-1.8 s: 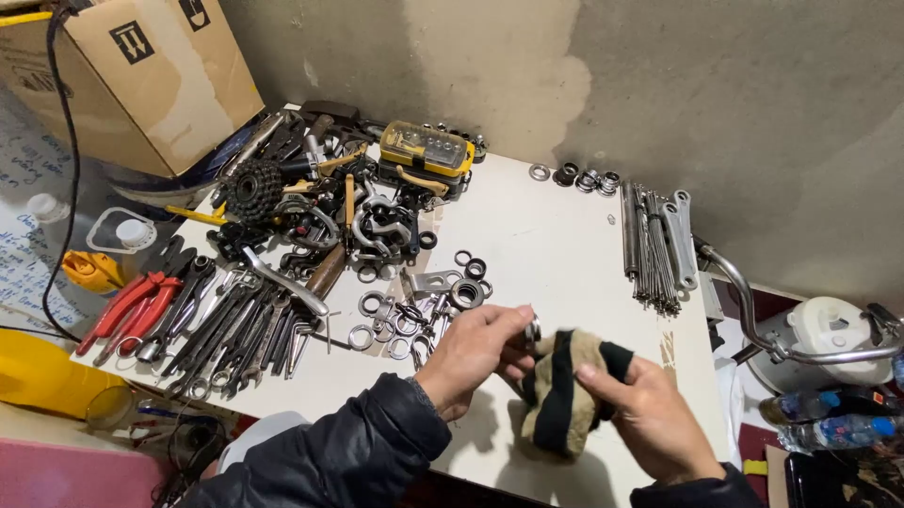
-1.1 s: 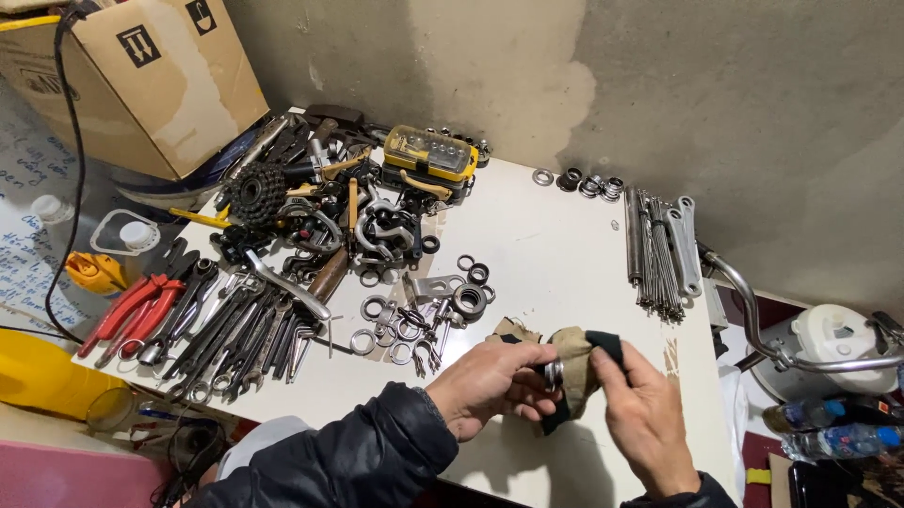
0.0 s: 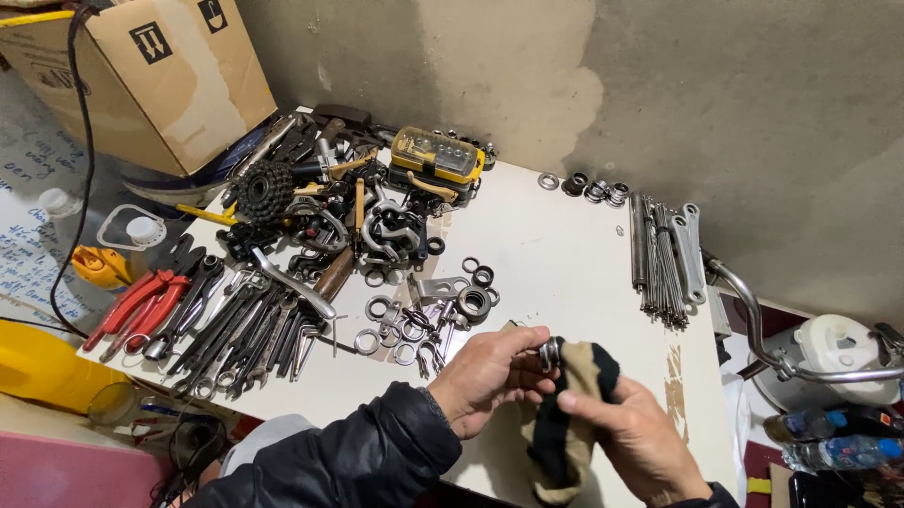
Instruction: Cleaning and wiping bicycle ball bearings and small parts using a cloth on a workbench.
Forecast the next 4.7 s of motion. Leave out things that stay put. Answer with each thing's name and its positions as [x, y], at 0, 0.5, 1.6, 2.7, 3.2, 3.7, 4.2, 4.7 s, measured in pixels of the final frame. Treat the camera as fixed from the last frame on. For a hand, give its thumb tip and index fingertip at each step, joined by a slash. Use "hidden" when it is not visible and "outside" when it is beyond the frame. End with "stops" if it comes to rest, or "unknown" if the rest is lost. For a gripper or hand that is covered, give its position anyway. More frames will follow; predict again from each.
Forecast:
silver bearing cup ring: [551, 353] [553, 364] [566, 372] [564, 362] [573, 368] [571, 374] [566, 364] [566, 359]
tan and black cloth: [568, 412] [569, 393] [571, 424] [567, 413] [570, 422] [572, 417] [567, 403] [565, 403]
left hand: [546, 331]/[555, 350] [549, 337]/[549, 365] [567, 384]/[564, 348] [570, 363]/[571, 364] [577, 383]/[575, 348] [572, 386]/[572, 354] [569, 371]/[574, 361] [569, 362]/[572, 371]
right hand: [560, 400]/[550, 375] [574, 388]/[574, 404] [576, 408]/[555, 372] [565, 401]/[551, 385] [577, 401]/[570, 386] [572, 402]/[559, 374] [569, 396]/[555, 367] [571, 391]/[556, 363]

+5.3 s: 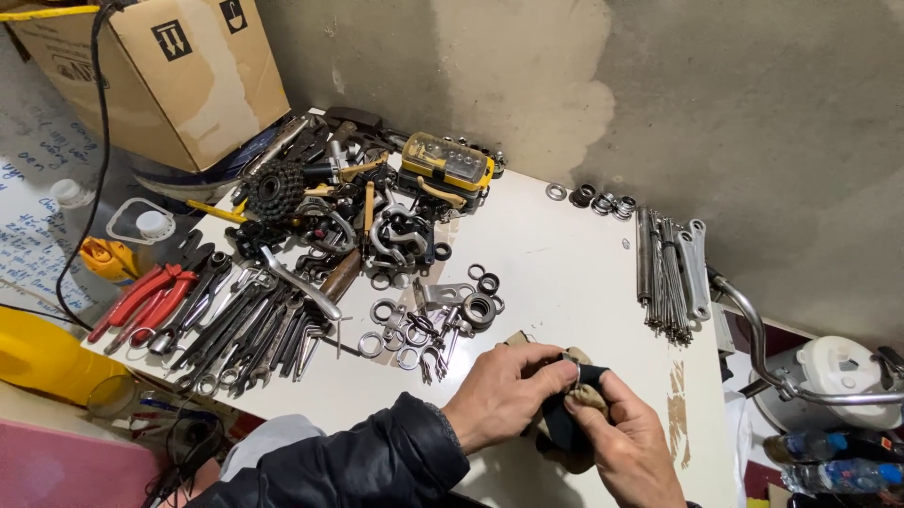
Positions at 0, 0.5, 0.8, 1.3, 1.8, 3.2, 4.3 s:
left hand: [572, 367]/[579, 366] [574, 385]/[571, 355] [570, 376]/[571, 365] [578, 384]/[579, 354] [578, 393]/[579, 361] [573, 364]/[585, 368] [578, 377]/[575, 357]

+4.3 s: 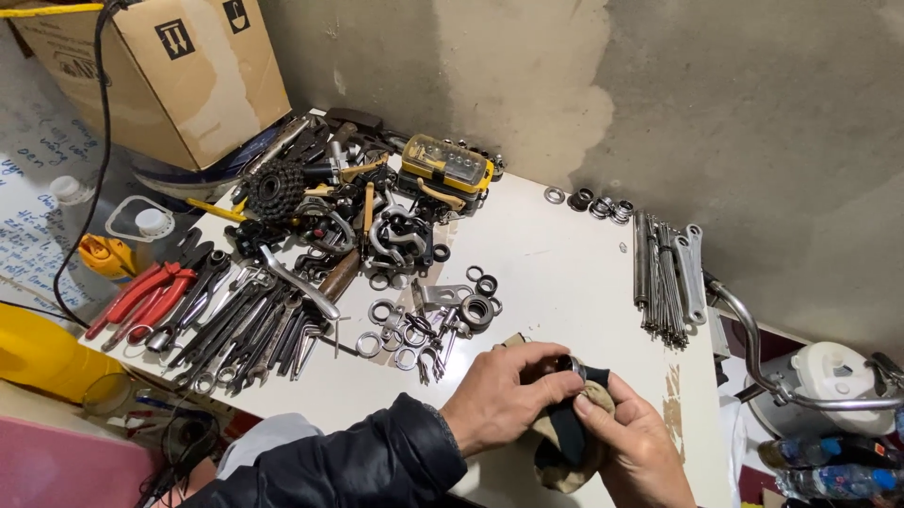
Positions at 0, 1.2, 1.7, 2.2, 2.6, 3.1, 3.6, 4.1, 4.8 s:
silver bearing cup ring: [576, 371] [578, 381] [571, 390] [584, 387] [581, 388] [580, 381] [585, 394] [573, 381] [574, 382]
tan and black cloth: [569, 426] [575, 418] [570, 420] [583, 424] [580, 430] [579, 416] [589, 429] [574, 423] [574, 417]
left hand: [577, 380]/[575, 361] [577, 390]/[583, 379] [571, 382]/[565, 396] [583, 405]/[583, 366] [581, 409]/[580, 371] [576, 380]/[581, 372] [589, 412]/[591, 372] [574, 382]/[572, 378] [575, 379]/[579, 379]
right hand: [577, 402]/[566, 371] [579, 411]/[580, 408] [574, 412]/[573, 422] [597, 404]/[594, 412] [592, 410]/[594, 424] [586, 404]/[586, 413] [602, 401]/[598, 412] [576, 405]/[570, 410] [579, 405]/[568, 405]

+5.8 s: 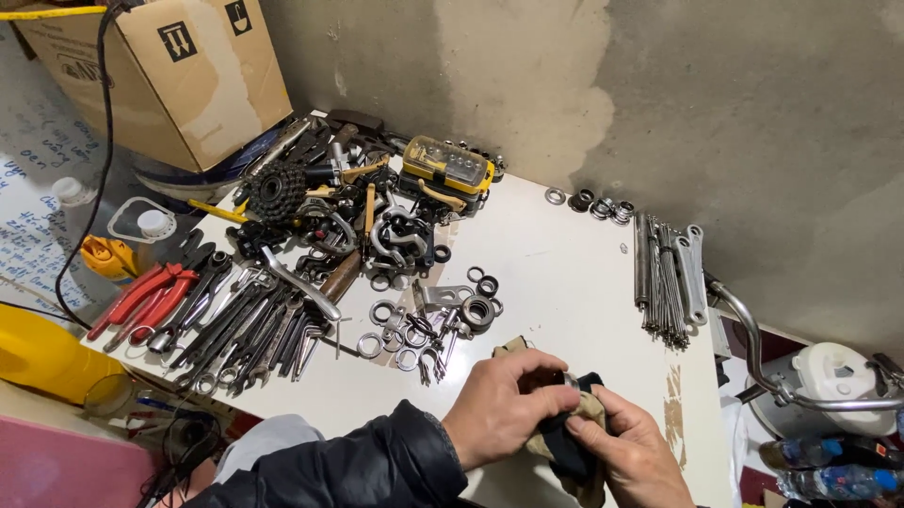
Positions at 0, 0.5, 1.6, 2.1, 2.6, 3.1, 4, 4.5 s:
left hand: [576, 395]/[570, 379] [567, 374]/[551, 406] [576, 368]/[579, 387] [571, 372]/[575, 386] [576, 388]/[571, 372] [572, 389]/[573, 382] [575, 370]/[580, 376] [574, 378]/[571, 369]
right hand: [571, 422]/[562, 404] [568, 421]/[549, 399] [576, 408]/[573, 408] [574, 406]/[582, 416] [581, 405]/[564, 395] [565, 413]/[578, 433] [573, 406]/[580, 419] [580, 403]/[573, 399]

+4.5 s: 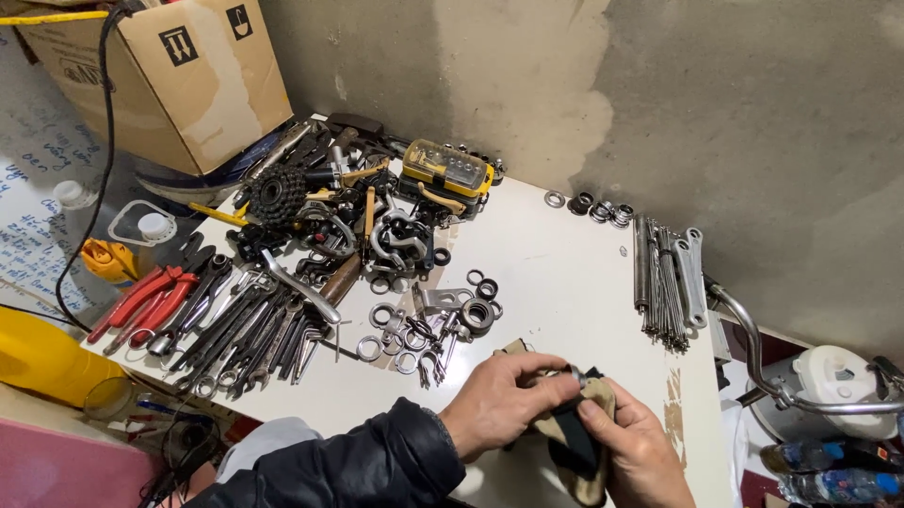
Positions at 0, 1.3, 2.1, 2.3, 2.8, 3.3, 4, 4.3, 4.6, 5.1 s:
left hand: [575, 382]/[572, 372] [575, 374]/[580, 375] [572, 368]/[576, 387] [570, 392]/[571, 374] [570, 379]/[571, 379] [574, 366]/[580, 390] [571, 370]/[577, 379] [576, 385]/[574, 368] [569, 370]/[572, 378] [574, 364]/[580, 379]
right hand: [582, 406]/[574, 403] [574, 406]/[582, 418] [570, 407]/[560, 406] [570, 409]/[554, 401] [571, 412]/[557, 400] [581, 403]/[568, 387] [572, 403]/[554, 398] [578, 407]/[581, 409] [572, 406]/[558, 389] [574, 404]/[564, 391]

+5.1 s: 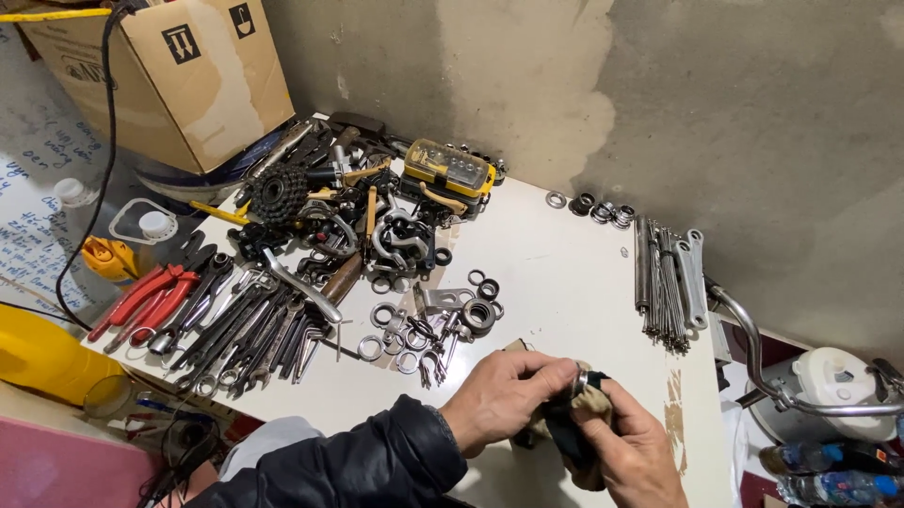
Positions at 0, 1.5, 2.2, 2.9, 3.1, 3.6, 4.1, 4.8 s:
silver bearing cup ring: [579, 381] [577, 381] [583, 379] [579, 378] [578, 380] [579, 382] [576, 380] [561, 366]
tan and black cloth: [571, 422] [575, 430] [584, 434] [571, 421] [574, 427] [572, 423] [572, 425] [581, 395]
left hand: [577, 365]/[582, 381] [573, 388]/[573, 367] [581, 392]/[579, 359] [572, 365]/[581, 372] [574, 384]/[575, 367] [574, 377]/[579, 380] [575, 378]/[571, 373] [557, 344]/[570, 361]
right hand: [576, 406]/[566, 393] [578, 411]/[578, 418] [587, 408]/[590, 408] [577, 404]/[567, 389] [574, 408]/[573, 417] [575, 403]/[563, 405] [572, 407]/[574, 419] [587, 395]/[572, 367]

